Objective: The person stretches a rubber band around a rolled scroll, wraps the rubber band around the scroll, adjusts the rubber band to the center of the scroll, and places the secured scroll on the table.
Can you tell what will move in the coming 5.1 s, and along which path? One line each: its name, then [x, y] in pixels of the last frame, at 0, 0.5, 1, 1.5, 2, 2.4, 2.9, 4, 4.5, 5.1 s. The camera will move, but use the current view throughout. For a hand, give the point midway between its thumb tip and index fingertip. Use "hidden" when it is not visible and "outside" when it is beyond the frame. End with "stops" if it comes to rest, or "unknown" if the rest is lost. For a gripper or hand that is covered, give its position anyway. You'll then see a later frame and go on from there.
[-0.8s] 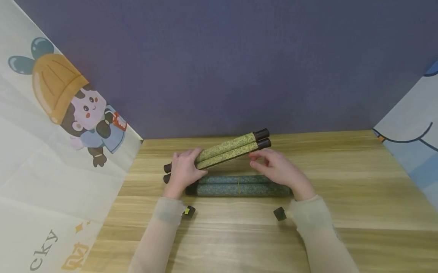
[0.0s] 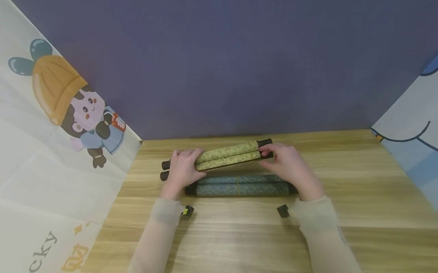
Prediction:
yellow-green patterned scroll: [218, 159] [220, 163] [223, 165] [224, 166] [225, 166] [226, 166] [232, 169] [229, 166] stops
thin yellow rubber band: [254, 150] [261, 160] [257, 163] [258, 164] [259, 164] [260, 164] hidden [258, 164] stops
left hand: [206, 163] [209, 166] [211, 167] [212, 167] [213, 168] [214, 168] [219, 170] stops
right hand: [261, 157] [260, 160] [261, 164] [260, 165] [260, 166] [260, 165] [251, 170] [261, 166] stops

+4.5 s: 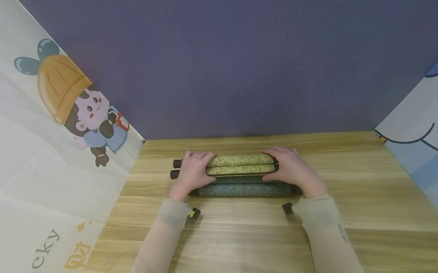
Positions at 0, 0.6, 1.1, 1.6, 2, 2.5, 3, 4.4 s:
yellow-green patterned scroll: [229, 165] [229, 166] [230, 166] [231, 166] [233, 166] [237, 167] [240, 161] [243, 160]
left hand: [218, 167] [221, 170] [223, 169] [225, 169] [225, 169] [228, 171] [232, 165] [226, 164]
right hand: [264, 166] [265, 166] [266, 166] [263, 166] [259, 167] [250, 170] [254, 163] [264, 160]

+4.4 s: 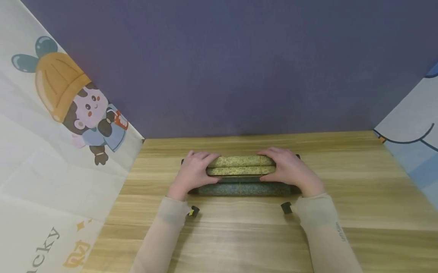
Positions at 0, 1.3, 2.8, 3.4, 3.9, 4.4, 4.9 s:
right hand: [261, 167] [265, 167] [251, 171] [259, 170] [265, 163] stops

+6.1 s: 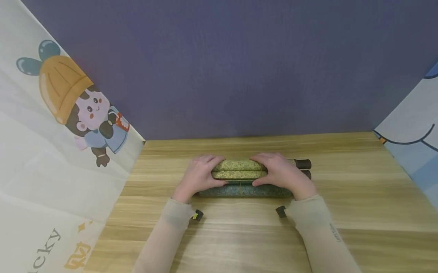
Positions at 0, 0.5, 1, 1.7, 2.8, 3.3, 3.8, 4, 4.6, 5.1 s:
thin yellow rubber band: hidden hidden [258, 177] [258, 173] [260, 166] [260, 166] [259, 166] [258, 168] [257, 170] [256, 172]
right hand: [254, 172] [253, 172] [250, 179] [257, 174] [261, 168] [260, 168] [259, 168] [256, 170] [244, 175] [249, 174]

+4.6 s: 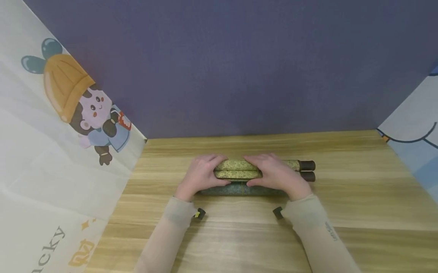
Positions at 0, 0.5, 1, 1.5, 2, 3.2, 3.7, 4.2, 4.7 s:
yellow-green patterned scroll: [254, 170] [255, 169] [256, 162] [255, 161] [252, 161] [254, 160] [259, 156] stops
thin yellow rubber band: [260, 167] [259, 169] [260, 162] [259, 161] [257, 160] [258, 160] [258, 157] [257, 155] [254, 155]
left hand: [231, 172] [232, 171] [234, 166] [233, 166] [231, 165] [232, 165] [238, 160] stops
right hand: [248, 172] [252, 171] [258, 164] [262, 162] [265, 161] [255, 163] [249, 160] [253, 158] [256, 157]

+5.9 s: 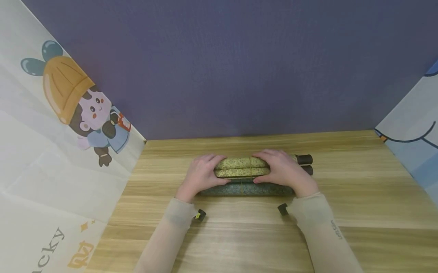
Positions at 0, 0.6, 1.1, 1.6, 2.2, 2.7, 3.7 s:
yellow-green patterned scroll: [253, 167] [253, 169] [256, 171] [256, 172] [251, 168] [245, 158] [250, 161]
thin yellow rubber band: [250, 167] [250, 169] [249, 171] [248, 170] [246, 168] [239, 158] [243, 161]
left hand: [231, 170] [230, 172] [231, 173] [231, 175] [229, 170] [223, 161] [228, 163]
right hand: [255, 169] [252, 172] [245, 173] [242, 177] [259, 169] [279, 159] [291, 162]

